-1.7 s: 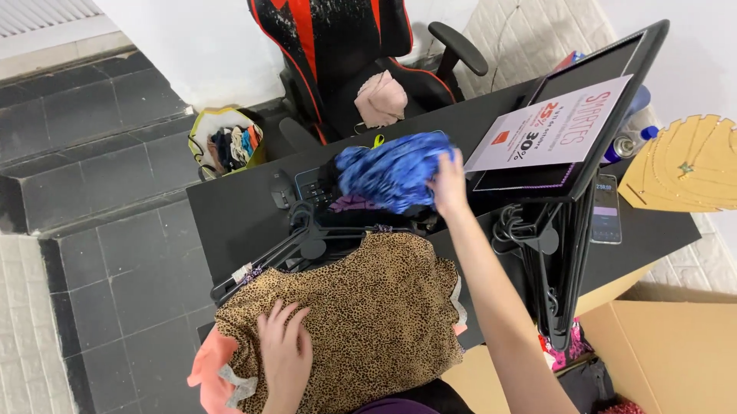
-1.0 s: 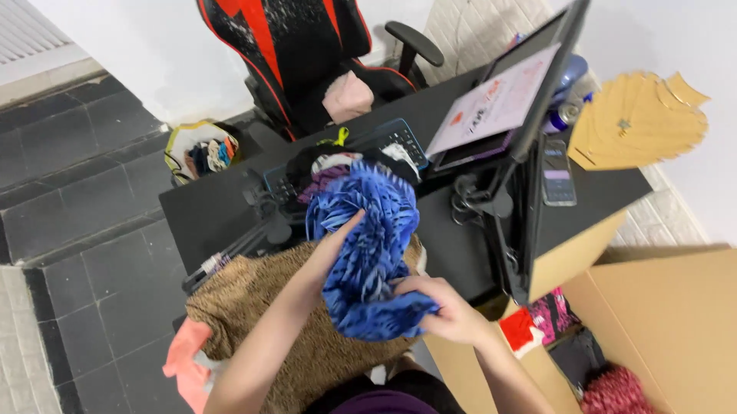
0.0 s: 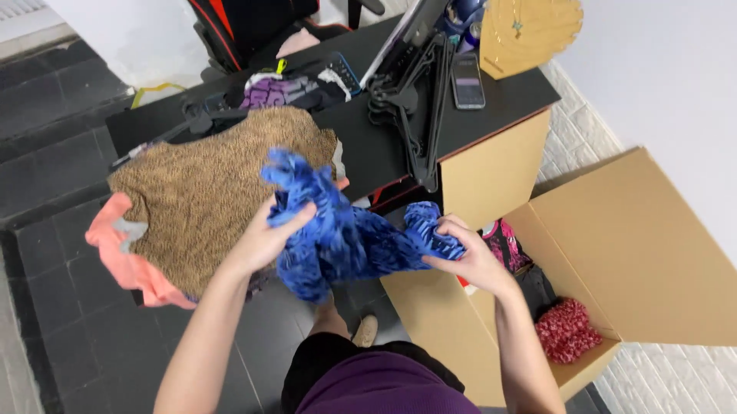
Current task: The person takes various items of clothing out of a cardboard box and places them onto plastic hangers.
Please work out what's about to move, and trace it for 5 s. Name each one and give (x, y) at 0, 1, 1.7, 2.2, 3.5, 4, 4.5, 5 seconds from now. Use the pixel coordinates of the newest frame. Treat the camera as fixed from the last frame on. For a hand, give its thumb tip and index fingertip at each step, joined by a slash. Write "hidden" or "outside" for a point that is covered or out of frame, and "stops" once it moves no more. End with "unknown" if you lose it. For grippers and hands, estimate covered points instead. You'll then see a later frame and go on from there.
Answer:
blue leaf-print shirt: (346, 239) (364, 267) (397, 269) (369, 292) (358, 300) (372, 286) (324, 259) (312, 227)
left hand: (339, 203)/(334, 186) (228, 210)/(235, 194) (400, 305)/(377, 251) (354, 247)/(358, 268) (310, 289)/(306, 280) (296, 297)/(307, 277) (302, 243)/(312, 251) (296, 215)/(302, 211)
right hand: (421, 262)/(435, 245) (498, 195)/(494, 189) (469, 232)/(454, 220) (372, 297)/(388, 258) (421, 264)/(405, 238) (445, 249)/(431, 236) (409, 170)/(413, 163) (392, 113)/(407, 91)

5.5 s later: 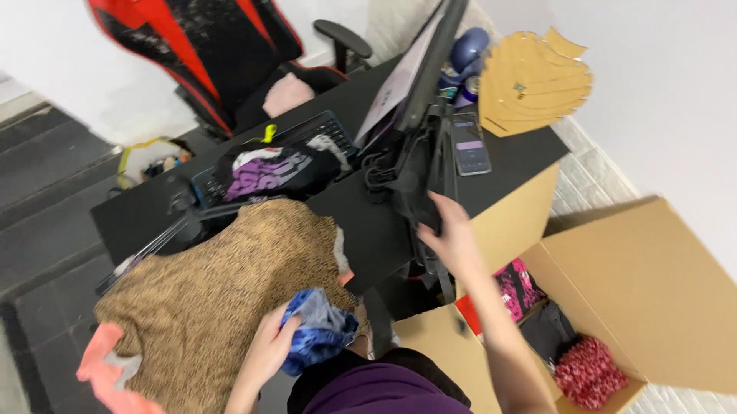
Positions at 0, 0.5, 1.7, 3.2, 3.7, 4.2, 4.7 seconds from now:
blue leaf-print shirt: (316, 329) (314, 364) outside outside outside outside outside
black plastic hanger: (415, 195) (455, 303) (393, 380) (332, 406) (352, 377) (366, 365) (329, 394)
left hand: (299, 312)/(314, 304) (302, 354)/(317, 338) outside/(364, 399) outside outside outside outside
right hand: (423, 229)/(431, 194) (478, 304)/(477, 303) (400, 400)/(417, 403) (374, 392)/(368, 374) (400, 355)/(403, 346) (413, 351)/(414, 348) (432, 341)/(428, 335)

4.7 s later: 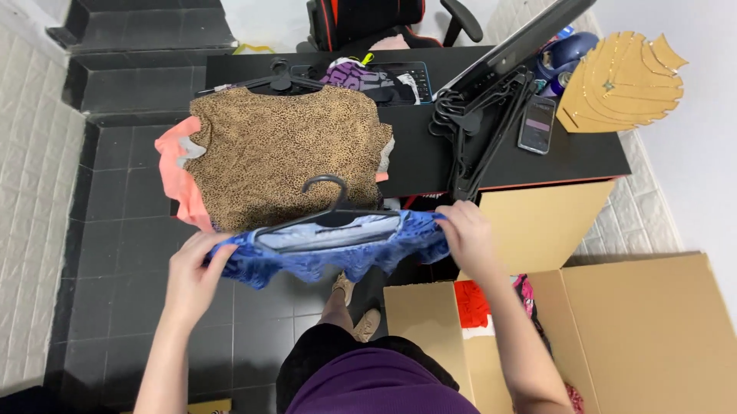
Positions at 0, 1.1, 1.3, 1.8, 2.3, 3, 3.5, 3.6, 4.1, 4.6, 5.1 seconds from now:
blue leaf-print shirt: (332, 253) (276, 133) (286, 148) (275, 154) stops
black shirt with purple print: (366, 80) (366, 80) (366, 80) (366, 80) (360, 73) (343, 94) (377, 156) (375, 173) (387, 201) (402, 245) (390, 263)
black plastic hanger: (334, 217) (275, 47) (277, 70) (277, 77) stops
left hand: (233, 244)/(236, 241) (173, 143)/(172, 154) (190, 143)/(177, 134) (243, 157)/(243, 144) (243, 152)/(243, 143) (342, 61)/(342, 87) (367, 144)/(378, 137) (371, 157)/(382, 150) (377, 194)/(367, 201) (389, 226)/(400, 218) (381, 240)/(390, 235)
right hand: (436, 218)/(434, 213) (349, 58)/(351, 56) (341, 77)/(344, 78) (359, 86)/(367, 69) (378, 47)/(380, 57) (344, 139)/(353, 127) (401, 187)/(423, 154) (404, 200)/(421, 164) (425, 200)/(428, 190) (425, 203)/(422, 197) (421, 249)/(419, 242)

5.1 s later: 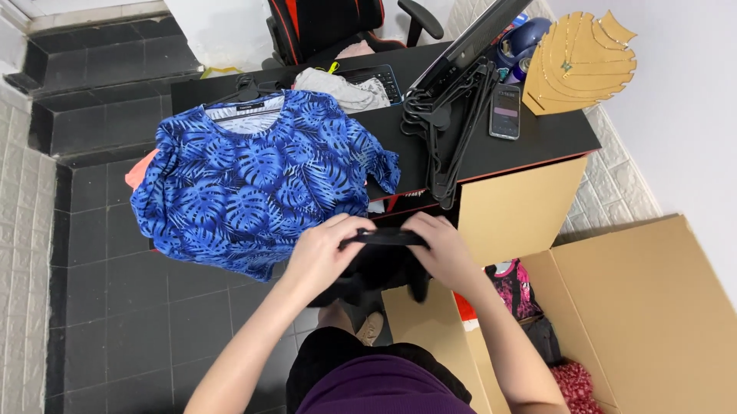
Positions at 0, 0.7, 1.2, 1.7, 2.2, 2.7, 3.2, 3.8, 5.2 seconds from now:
black shirt with purple print: (378, 262) (354, 252) (313, 224) (321, 215) (295, 186) (273, 206) (263, 214) (249, 207) (286, 205)
black plastic hanger: hidden hidden (440, 116) (444, 117) (515, 187) (388, 215) (356, 209) (311, 192) (287, 188)
left hand: (365, 240)/(373, 234) (314, 248)/(323, 265) (305, 230)/(319, 230) (303, 209)/(314, 217) (299, 164)/(312, 180) (290, 190)/(294, 211) (294, 195)/(309, 199) (292, 184)/(300, 186) (275, 193)/(284, 190)
right hand: (408, 244)/(404, 237) (419, 200)/(423, 195) (432, 157)/(435, 157) (443, 159)/(447, 150) (559, 231)/(552, 229) (475, 217)/(463, 211) (442, 210)/(431, 200) (432, 175)/(409, 173) (368, 196)/(342, 170)

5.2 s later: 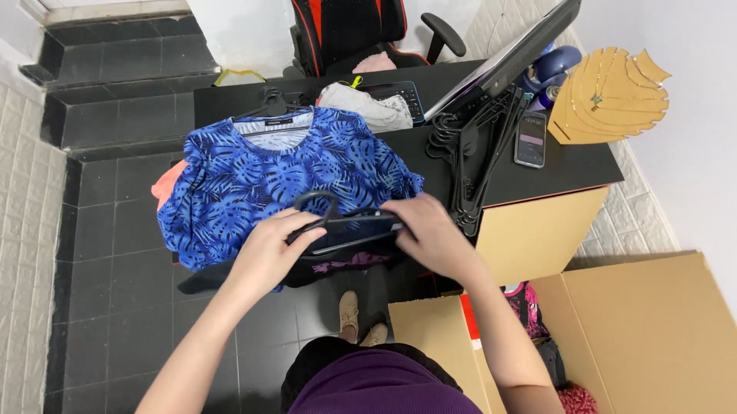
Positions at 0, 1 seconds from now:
black plastic hanger: (328, 223) (398, 200)
left hand: (319, 230)/(328, 226) (249, 224)/(259, 224)
right hand: (407, 233)/(383, 206) (454, 200)/(446, 204)

